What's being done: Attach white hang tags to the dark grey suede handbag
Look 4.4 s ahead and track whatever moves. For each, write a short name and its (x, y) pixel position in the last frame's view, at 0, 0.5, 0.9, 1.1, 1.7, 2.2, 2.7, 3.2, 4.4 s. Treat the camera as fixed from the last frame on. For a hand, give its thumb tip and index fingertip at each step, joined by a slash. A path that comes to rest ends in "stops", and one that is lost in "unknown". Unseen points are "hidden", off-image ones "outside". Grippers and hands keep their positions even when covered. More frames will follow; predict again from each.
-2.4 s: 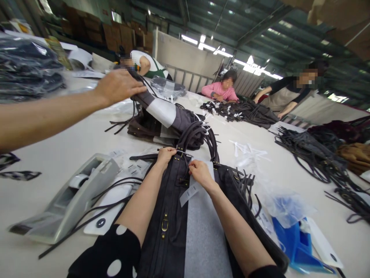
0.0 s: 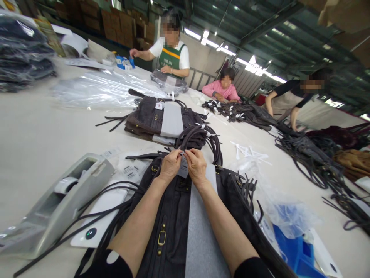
left hand: (179, 156)/(183, 152) (178, 154)/(181, 154) (179, 156)/(180, 157) (179, 155)/(179, 155) (182, 156)/(180, 156) (181, 156)/(180, 156) (182, 157)/(182, 158) stops
right hand: (186, 154)/(184, 151) (181, 157)/(178, 157) (184, 156)/(183, 153) (185, 154)/(183, 151) (190, 154)/(190, 154) (193, 155)/(190, 153) (190, 155)/(190, 155) (187, 156)/(187, 156) (185, 157)/(185, 158)

